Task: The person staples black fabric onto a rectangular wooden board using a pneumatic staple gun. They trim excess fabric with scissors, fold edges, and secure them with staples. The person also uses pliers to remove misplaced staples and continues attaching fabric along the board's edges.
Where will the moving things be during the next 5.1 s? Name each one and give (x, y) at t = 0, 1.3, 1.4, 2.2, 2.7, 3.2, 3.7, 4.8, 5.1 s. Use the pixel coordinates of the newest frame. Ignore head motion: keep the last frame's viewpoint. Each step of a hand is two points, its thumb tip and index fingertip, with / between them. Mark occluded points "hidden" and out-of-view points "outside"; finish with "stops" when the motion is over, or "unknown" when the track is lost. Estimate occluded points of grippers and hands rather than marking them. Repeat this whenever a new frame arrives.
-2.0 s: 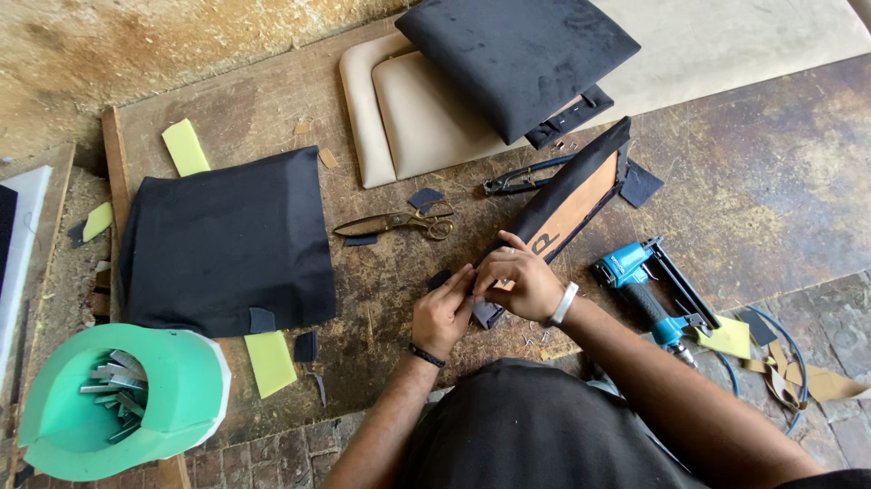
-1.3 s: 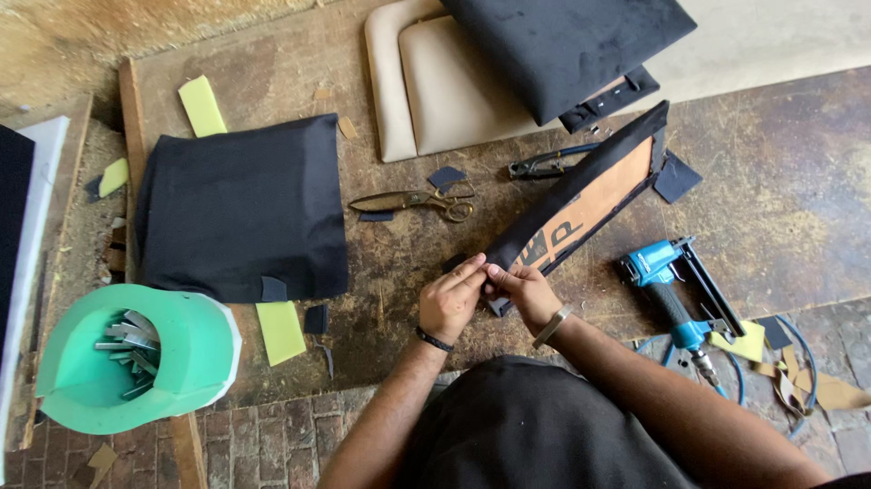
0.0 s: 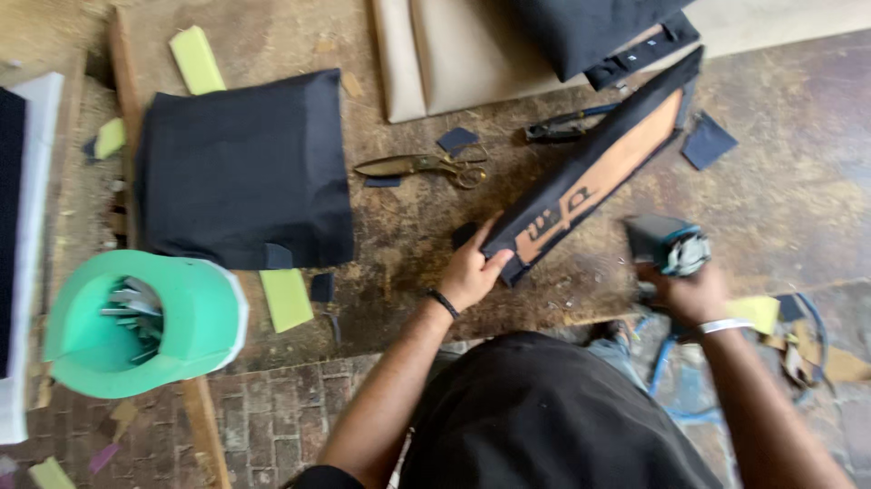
narrow wooden board covered in black fabric: (593, 173) (568, 232) (566, 227) (532, 230) (531, 230) (538, 233) (539, 230) (539, 221) (540, 222)
blue pneumatic staple gun: (670, 258) (652, 256) (655, 248) (689, 187) (656, 174) (636, 216) (612, 235) (543, 303) (572, 291)
left hand: (507, 256)/(496, 215) (479, 304)/(489, 258) (521, 248)/(529, 213) (572, 188)/(588, 126) (567, 195)/(583, 132) (561, 226)/(578, 157) (534, 237)/(541, 180) (492, 272)/(494, 218) (493, 287)/(491, 222)
right hand: (641, 278)/(665, 257) (627, 284)/(638, 261) (628, 276)/(639, 254) (652, 230)/(665, 206) (633, 220)/(641, 195) (607, 263)/(613, 242) (596, 277)/(606, 268) (543, 331)/(557, 328) (567, 310)/(575, 289)

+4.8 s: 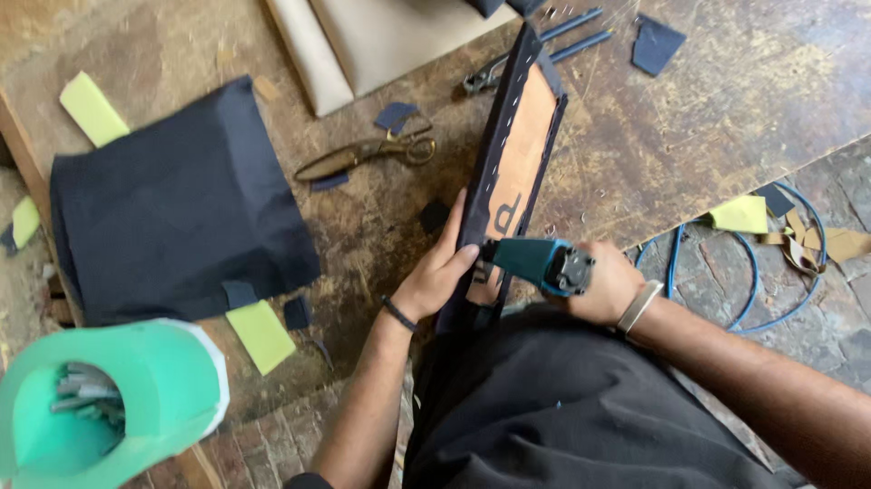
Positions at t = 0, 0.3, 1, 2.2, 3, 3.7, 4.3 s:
narrow wooden board covered in black fabric: (512, 177) (517, 169) (512, 166) (485, 168) outside stops
blue pneumatic staple gun: (539, 265) (567, 245) (541, 295) (663, 168) (672, 133) (643, 105) (643, 105)
large square board draped in black fabric: (182, 206) (182, 206) (182, 206) (182, 206) (182, 206) (182, 206) (163, 204)
brass-handled scissors: (367, 152) (367, 152) (367, 152) (367, 152) (367, 152) (346, 149) (335, 129)
left hand: (477, 245)/(464, 187) (483, 260)/(462, 192) (434, 231)/(467, 200) (473, 241)/(465, 203) (328, 227)/(286, 210) (293, 278)/(258, 272) (275, 248)/(230, 253)
right hand: (547, 290)/(560, 284) (566, 263)/(568, 238) (555, 311)/(556, 294) (638, 204)/(636, 152) (648, 168)/(653, 121) (372, 198)/(357, 169) (232, 241)/(262, 190)

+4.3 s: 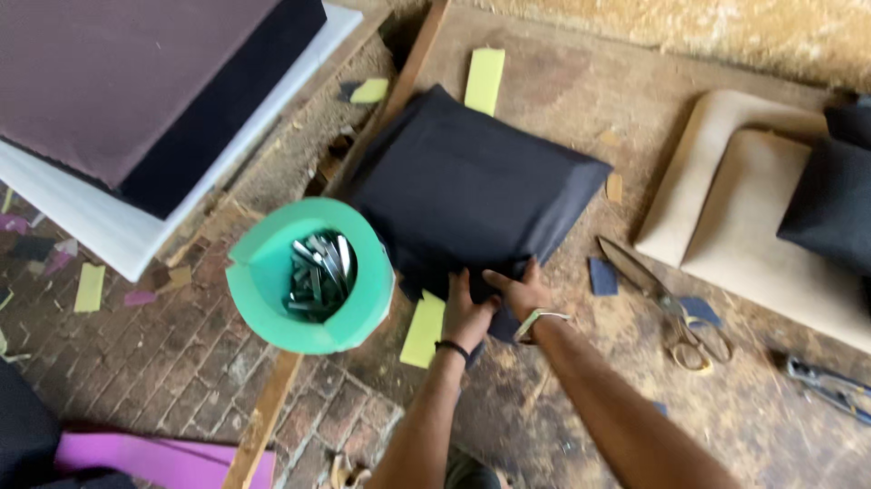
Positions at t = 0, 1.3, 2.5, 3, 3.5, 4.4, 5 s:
large square board draped in black fabric: (476, 201) (663, 452) (693, 465) (685, 457) (680, 450) (693, 446) outside
left hand: (495, 296)/(463, 263) (481, 423)/(464, 423) (502, 368)/(495, 359) (546, 313)/(539, 311) (541, 306)/(531, 301) (484, 414)/(471, 411) (533, 393)/(522, 385)
right hand: (486, 270)/(533, 254) outside outside (839, 430)/(842, 419) (832, 430)/(841, 429) outside outside

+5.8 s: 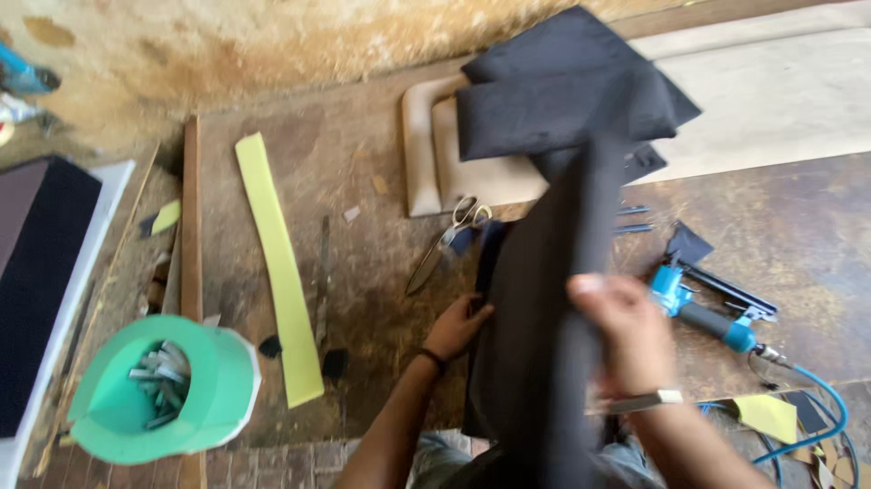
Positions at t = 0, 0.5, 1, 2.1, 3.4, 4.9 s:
blue pneumatic staple gun: (704, 304) (704, 304) (704, 304) (624, 227) (594, 295) (594, 295)
large square board draped in black fabric: (551, 306) (466, 275) (443, 281) (453, 279) (453, 232) (454, 236)
left hand: (490, 304)/(480, 295) (449, 108)/(495, 130) (457, 133)/(476, 151) (476, 160)/(465, 101) (370, 228)/(413, 195) (403, 312)/(379, 254)
right hand: (589, 282)/(580, 285) (507, 99)/(503, 141) (494, 122)/(480, 140) (615, 257)/(618, 234) (497, 333)/(492, 301) (485, 308)/(484, 297)

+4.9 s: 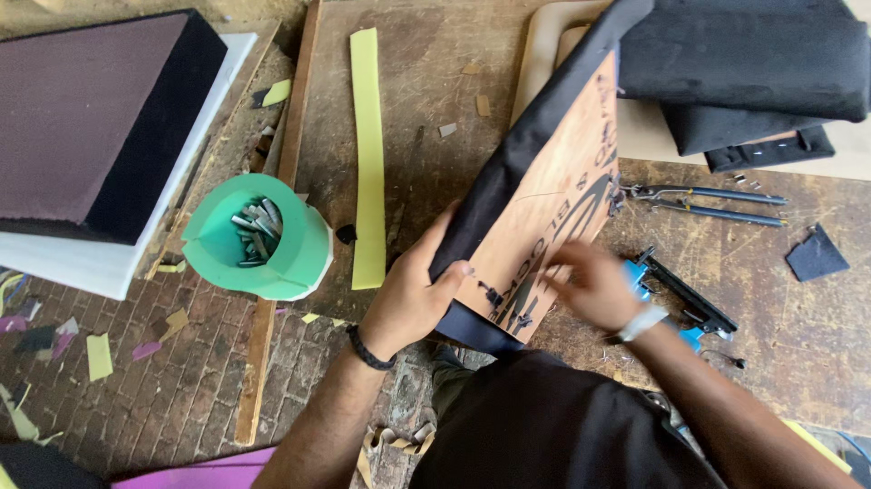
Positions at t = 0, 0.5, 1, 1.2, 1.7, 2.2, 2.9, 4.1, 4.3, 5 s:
blue pneumatic staple gun: (670, 302) (626, 282) (558, 319) (580, 308) (653, 228) (657, 216) (733, 151) (695, 262) (676, 251) (628, 317)
large square board draped in black fabric: (538, 201) (537, 200) (543, 199) (548, 193) (530, 228) (531, 234) (536, 232) (557, 224) (555, 220) (568, 208)
left hand: (465, 266)/(455, 202) (476, 286)/(464, 200) (484, 289)/(473, 197) (486, 296)/(468, 197) (549, 123)/(572, 93) (561, 179)/(581, 78) (550, 179)/(583, 79) (533, 240)/(548, 141) (533, 245)/(543, 138) (516, 170)/(546, 136)
right hand: (545, 283)/(546, 272) (613, 314)/(633, 290) (559, 365)/(548, 324) (572, 361)/(569, 320) (617, 267)/(629, 223) (625, 258)/(635, 233) (668, 193)/(664, 164) (641, 299)/(645, 241) (623, 295)/(628, 238) (583, 352)/(586, 328)

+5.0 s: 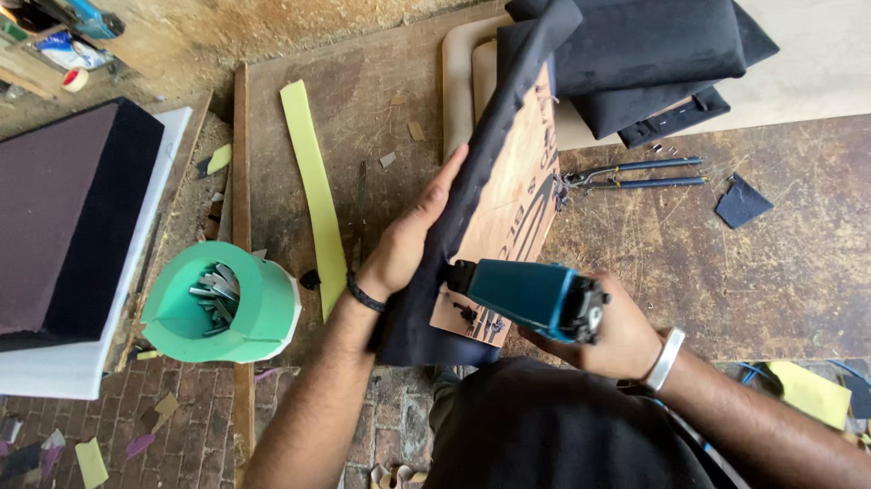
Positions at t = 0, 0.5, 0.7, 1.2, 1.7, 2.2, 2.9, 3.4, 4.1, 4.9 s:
blue pneumatic staple gun: (533, 299) (635, 258) (660, 263) (667, 281) stops
large square board draped in black fabric: (487, 206) (470, 197) (466, 193) (473, 188) (474, 195) (459, 187) (481, 190) (490, 187) (488, 189) (482, 189)
blue-handled pincer pliers: (631, 175) (631, 175) (631, 175) (634, 175) (631, 194) (599, 169) (603, 192) (684, 162) (702, 149) (662, 190)
left hand: (427, 182)/(456, 144) (438, 212)/(439, 146) (426, 210)/(428, 144) (432, 216)/(427, 146) (453, 180)/(399, 143) (444, 171)/(415, 126) (475, 148)/(431, 166) (483, 136)/(436, 144) (486, 134)/(439, 141) (480, 130)/(434, 152)
right hand: (531, 338)/(532, 315) (622, 283)/(633, 239) (639, 291)/(646, 247) (654, 214)/(666, 159) (643, 231)/(634, 211) (618, 221)/(571, 222) (590, 262)/(577, 247) (684, 207)/(612, 210) (686, 172)/(625, 195) (658, 221)/(594, 225)

